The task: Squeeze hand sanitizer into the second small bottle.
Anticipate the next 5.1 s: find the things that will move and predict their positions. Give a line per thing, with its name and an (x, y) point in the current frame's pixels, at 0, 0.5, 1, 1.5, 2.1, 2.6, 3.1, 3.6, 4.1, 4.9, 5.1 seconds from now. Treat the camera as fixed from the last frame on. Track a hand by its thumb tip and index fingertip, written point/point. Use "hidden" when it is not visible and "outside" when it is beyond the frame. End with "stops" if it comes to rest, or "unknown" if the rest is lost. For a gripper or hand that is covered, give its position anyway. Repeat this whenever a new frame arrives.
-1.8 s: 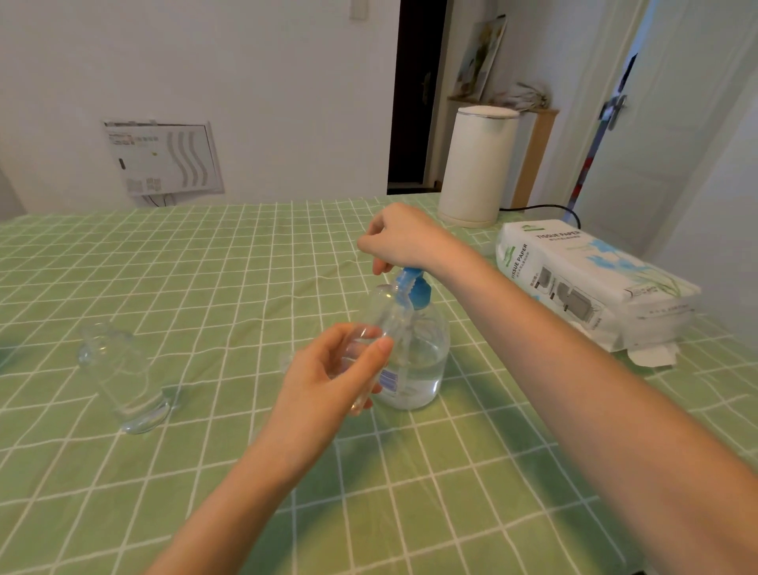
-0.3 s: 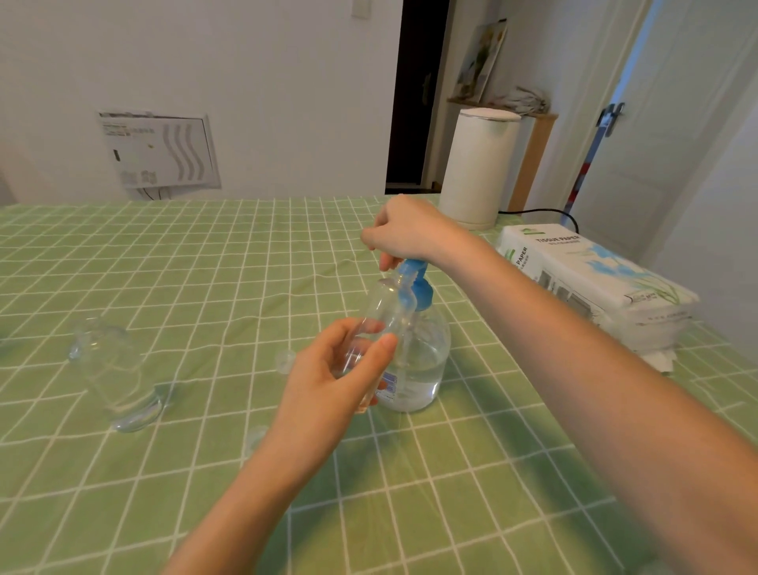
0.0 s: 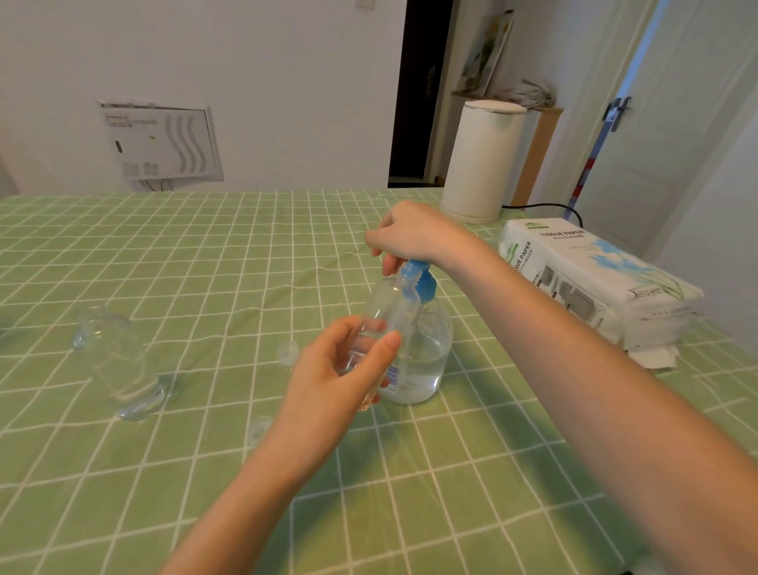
right hand: (374, 239)/(376, 251) (373, 226)/(376, 233) (368, 245)/(369, 261) (370, 226)/(375, 234) (367, 241)/(373, 249) (365, 220)/(367, 233) (361, 207)/(369, 258) (358, 227)/(365, 276) (354, 214)/(365, 262) (353, 224)/(362, 266) (354, 228)/(362, 273)

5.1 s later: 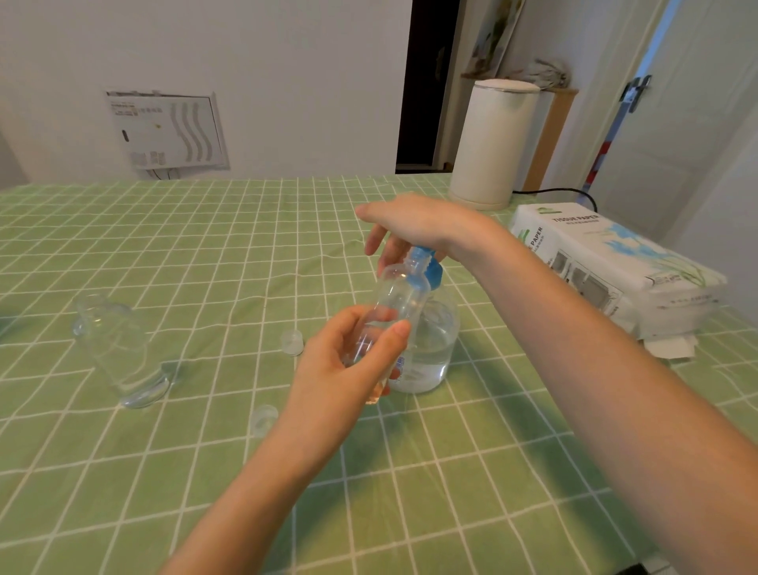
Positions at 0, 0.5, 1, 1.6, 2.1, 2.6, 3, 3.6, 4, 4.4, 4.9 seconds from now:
right hand: (357, 213)/(366, 259) (353, 207)/(366, 252) (348, 219)/(364, 269) (351, 193)/(367, 241) (364, 195)/(376, 242) (370, 219)/(374, 248) (368, 197)/(374, 230) (369, 229)/(372, 261) (364, 216)/(368, 245) (364, 234)/(370, 260) (360, 223)/(364, 247)

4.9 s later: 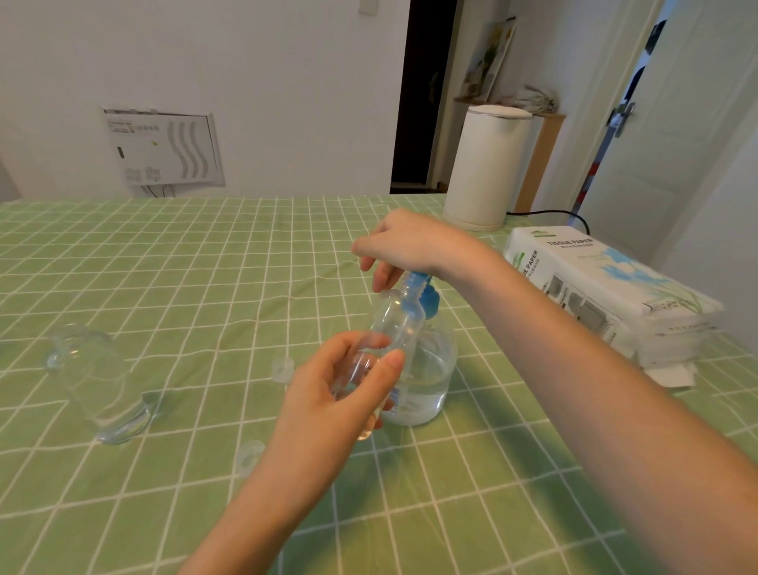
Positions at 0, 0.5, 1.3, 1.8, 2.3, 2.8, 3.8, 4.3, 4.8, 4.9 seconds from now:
right hand: (355, 248)/(359, 272) (358, 239)/(363, 256) (354, 239)/(364, 254) (353, 255)/(356, 276) (352, 243)/(356, 264) (357, 245)/(360, 261) (361, 236)/(367, 270) (365, 251)/(366, 284) (352, 227)/(360, 264) (354, 239)/(362, 270)

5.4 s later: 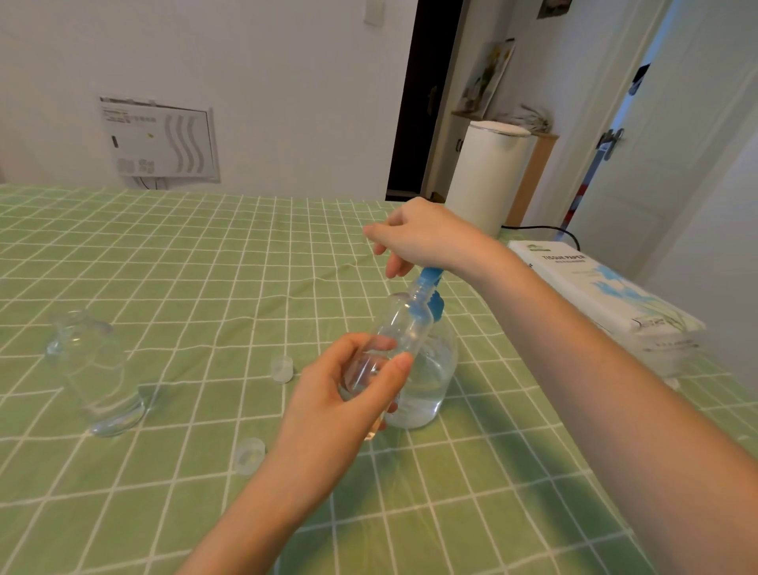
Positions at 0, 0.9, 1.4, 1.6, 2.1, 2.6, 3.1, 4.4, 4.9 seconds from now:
right hand: (368, 224)/(377, 248) (360, 244)/(367, 292) (359, 241)/(366, 288) (358, 249)/(364, 294) (356, 238)/(366, 281) (358, 244)/(366, 280) (355, 247)/(362, 290) (361, 228)/(369, 267) (357, 243)/(364, 291)

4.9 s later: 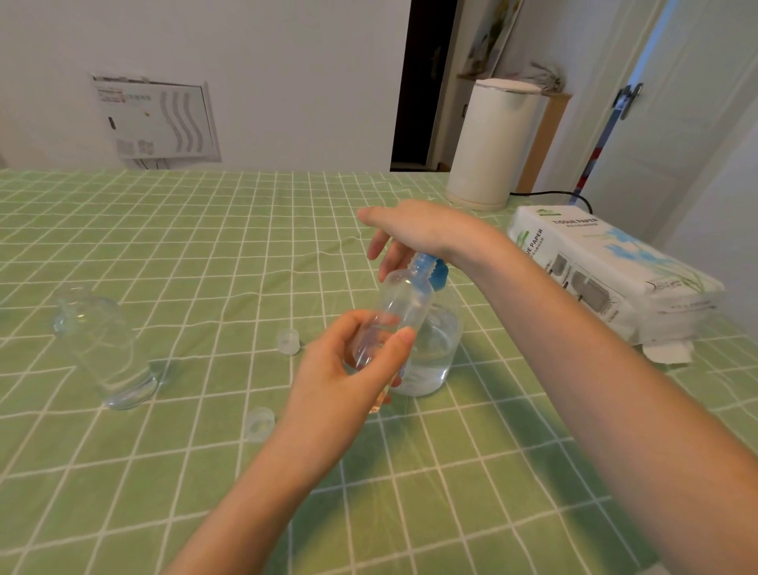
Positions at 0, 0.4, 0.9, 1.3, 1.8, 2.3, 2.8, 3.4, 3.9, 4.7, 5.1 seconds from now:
right hand: (358, 211)/(367, 262) (358, 200)/(371, 242) (356, 214)/(367, 262) (355, 200)/(368, 244) (356, 212)/(366, 260) (354, 199)/(368, 245) (355, 212)/(366, 259) (356, 211)/(367, 258) (354, 198)/(367, 239) (353, 197)/(369, 242) (357, 187)/(370, 235)

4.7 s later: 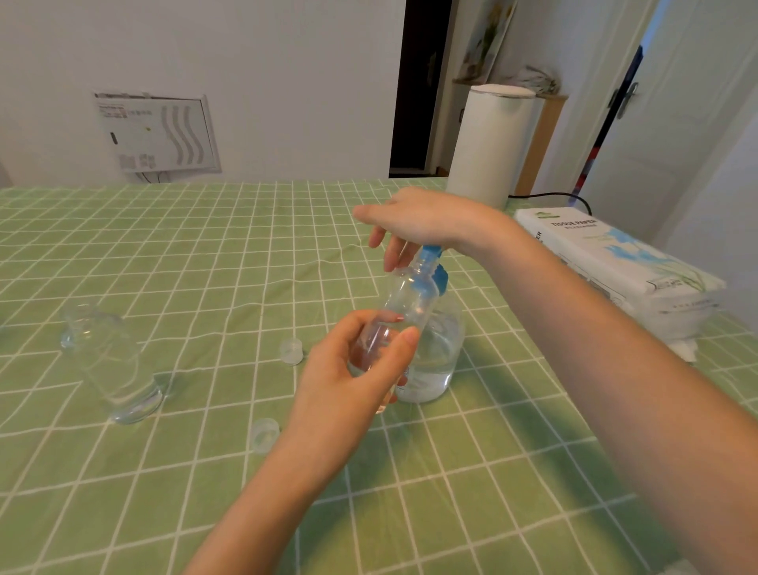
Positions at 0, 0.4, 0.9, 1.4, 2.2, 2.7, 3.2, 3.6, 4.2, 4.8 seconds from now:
right hand: (352, 207)/(369, 250) (356, 198)/(370, 243) (364, 228)/(371, 269) (363, 215)/(372, 249) (367, 225)/(371, 248) (368, 239)/(370, 263) (368, 226)/(369, 250) (369, 239)/(367, 261) (370, 236)/(370, 255) (369, 228)/(371, 246)

